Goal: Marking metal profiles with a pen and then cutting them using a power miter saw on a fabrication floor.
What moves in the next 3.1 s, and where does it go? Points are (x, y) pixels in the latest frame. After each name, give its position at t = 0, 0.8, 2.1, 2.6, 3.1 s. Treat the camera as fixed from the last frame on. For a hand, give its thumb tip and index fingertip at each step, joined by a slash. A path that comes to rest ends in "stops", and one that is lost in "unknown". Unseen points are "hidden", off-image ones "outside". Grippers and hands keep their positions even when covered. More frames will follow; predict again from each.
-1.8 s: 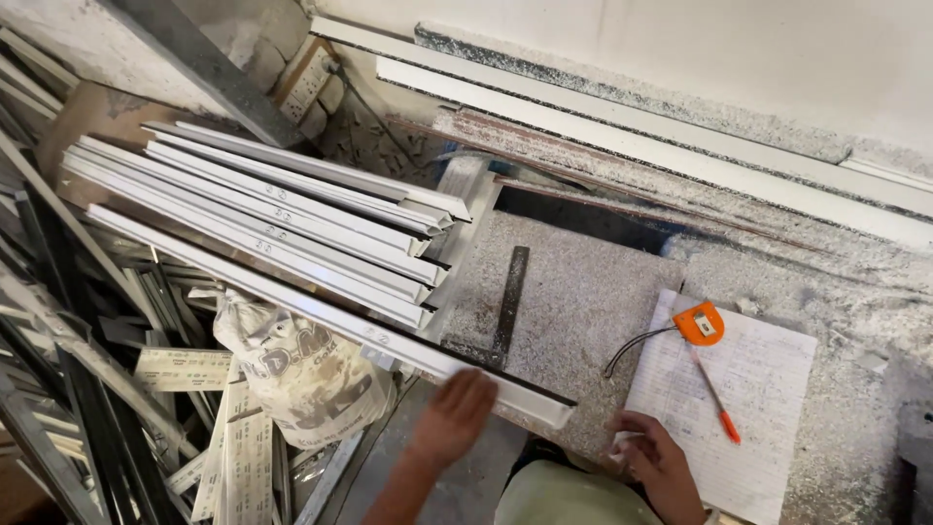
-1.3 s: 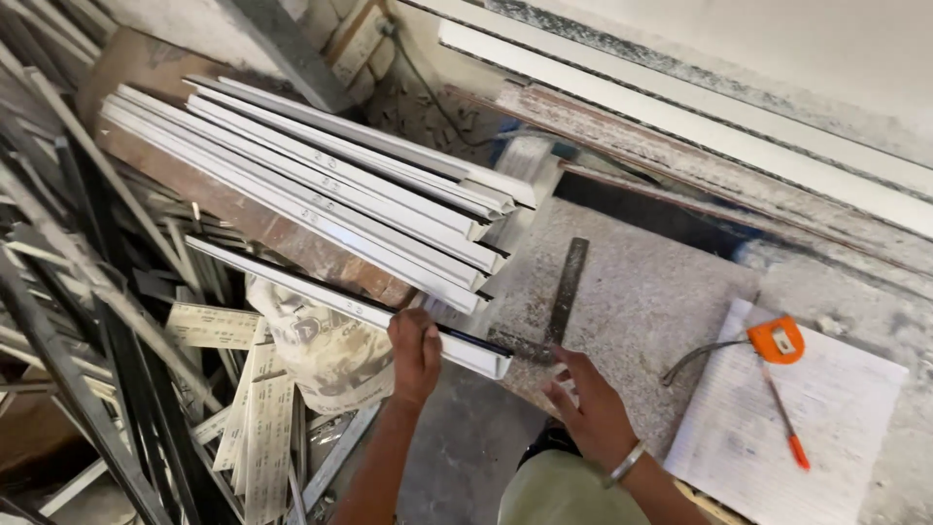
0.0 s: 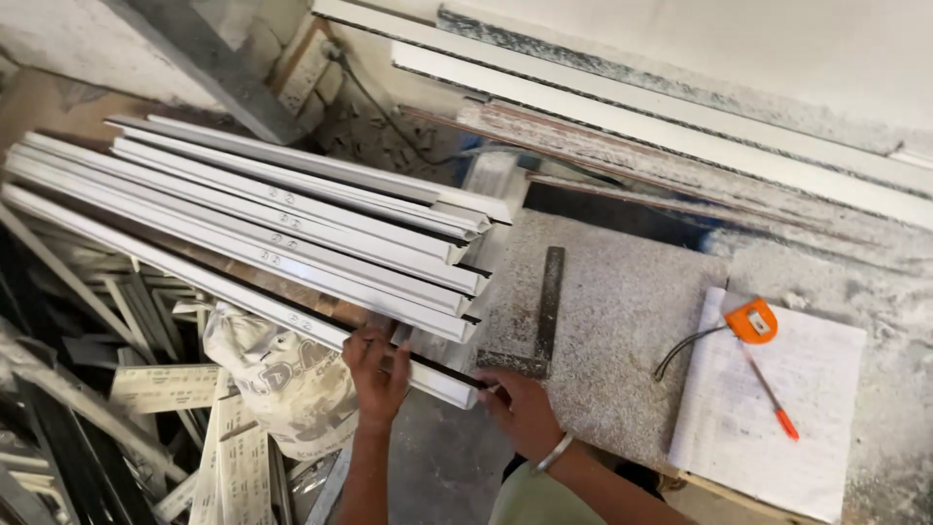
long white profile strip: (245, 295) (230, 265) (838, 468) outside outside
left hand: (409, 343)/(396, 357) (471, 312)/(443, 294) unknown
right hand: (482, 394)/(478, 375) (468, 300)/(461, 309) outside outside outside

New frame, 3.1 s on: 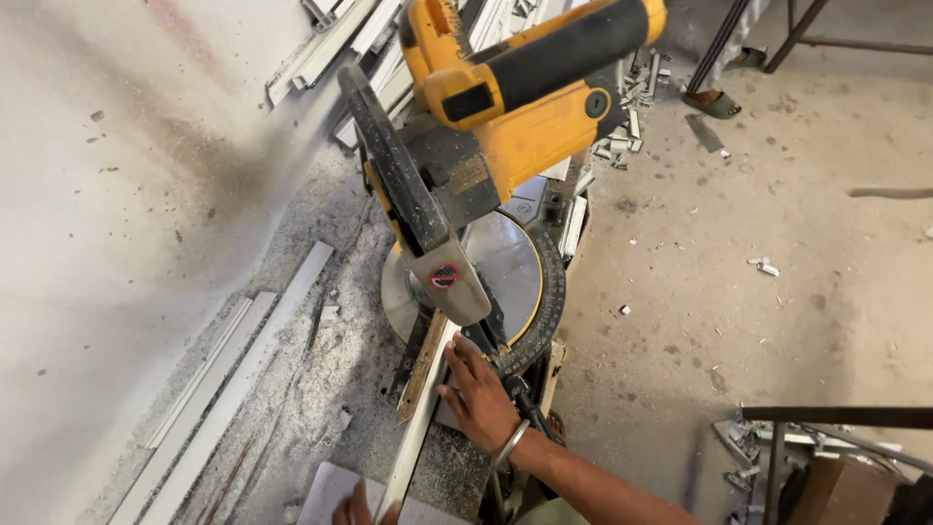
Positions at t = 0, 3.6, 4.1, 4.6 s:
long white profile strip: (404, 459) outside stops
yellow and black miter saw head: (474, 153) (598, 215) (554, 252) (597, 175)
left hand: (392, 499)/(363, 477) (422, 377)/(411, 341) (418, 371)/(404, 336) (415, 368)/(406, 335)
right hand: (441, 389)/(448, 342) (675, 322)/(664, 272) (550, 392)/(576, 350) (677, 282)/(672, 245)

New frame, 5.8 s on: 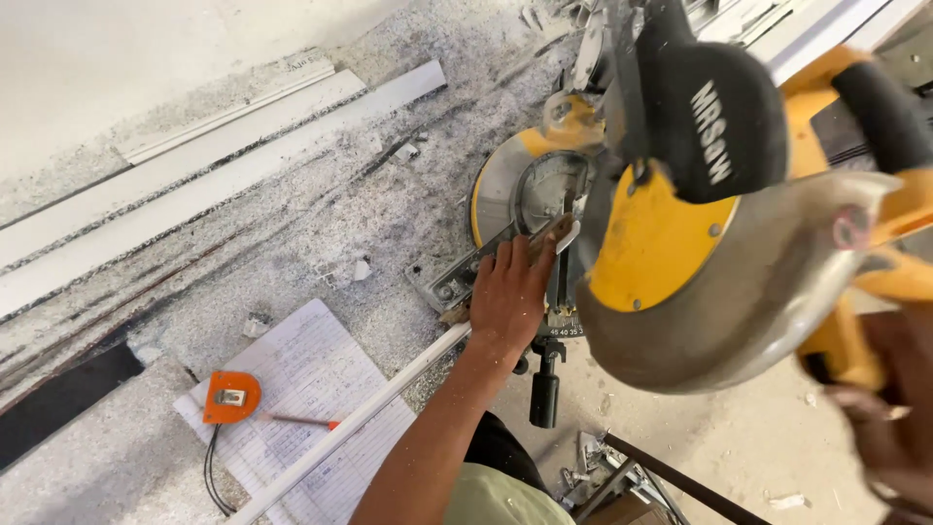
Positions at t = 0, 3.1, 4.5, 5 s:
long white profile strip: (388, 391) outside hidden hidden
yellow and black miter saw head: (722, 211) hidden (780, 98) (780, 98)
right hand: (780, 381)/(806, 345) outside outside (517, 317)/(527, 308)

